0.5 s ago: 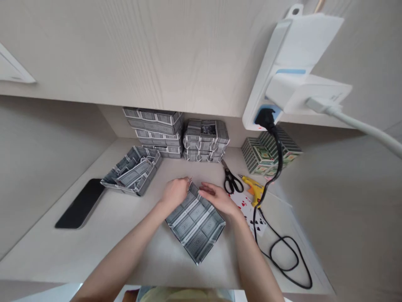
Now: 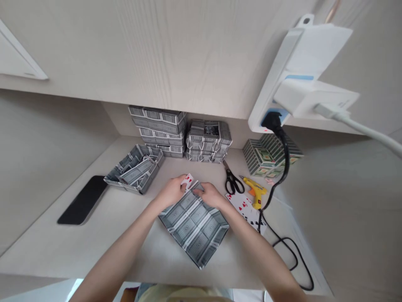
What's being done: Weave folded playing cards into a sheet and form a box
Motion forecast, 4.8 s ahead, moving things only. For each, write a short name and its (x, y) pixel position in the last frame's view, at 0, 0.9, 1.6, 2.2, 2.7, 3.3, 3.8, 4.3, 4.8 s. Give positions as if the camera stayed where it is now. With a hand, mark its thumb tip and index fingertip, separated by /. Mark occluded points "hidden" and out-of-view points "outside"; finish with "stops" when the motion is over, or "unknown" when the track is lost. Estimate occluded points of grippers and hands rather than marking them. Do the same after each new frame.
gray woven playing-card box, partly formed: (195, 226) (197, 231) (200, 229) (201, 230) (202, 233) stops
left hand: (186, 185)/(189, 184) (185, 188)/(187, 186) (190, 190)/(195, 188) (192, 191)/(194, 194) (190, 193)/(192, 196) (190, 193)/(193, 194) (190, 192)/(193, 192) (190, 193)/(193, 194) (189, 195)/(192, 196)
right hand: (194, 191)/(193, 194) (197, 194)/(196, 194) (199, 196)/(195, 192) (199, 198)/(195, 198) (193, 197)/(194, 199) (197, 199)/(193, 199) (199, 199)/(197, 201) (197, 199)/(197, 200) (195, 198)/(196, 202)

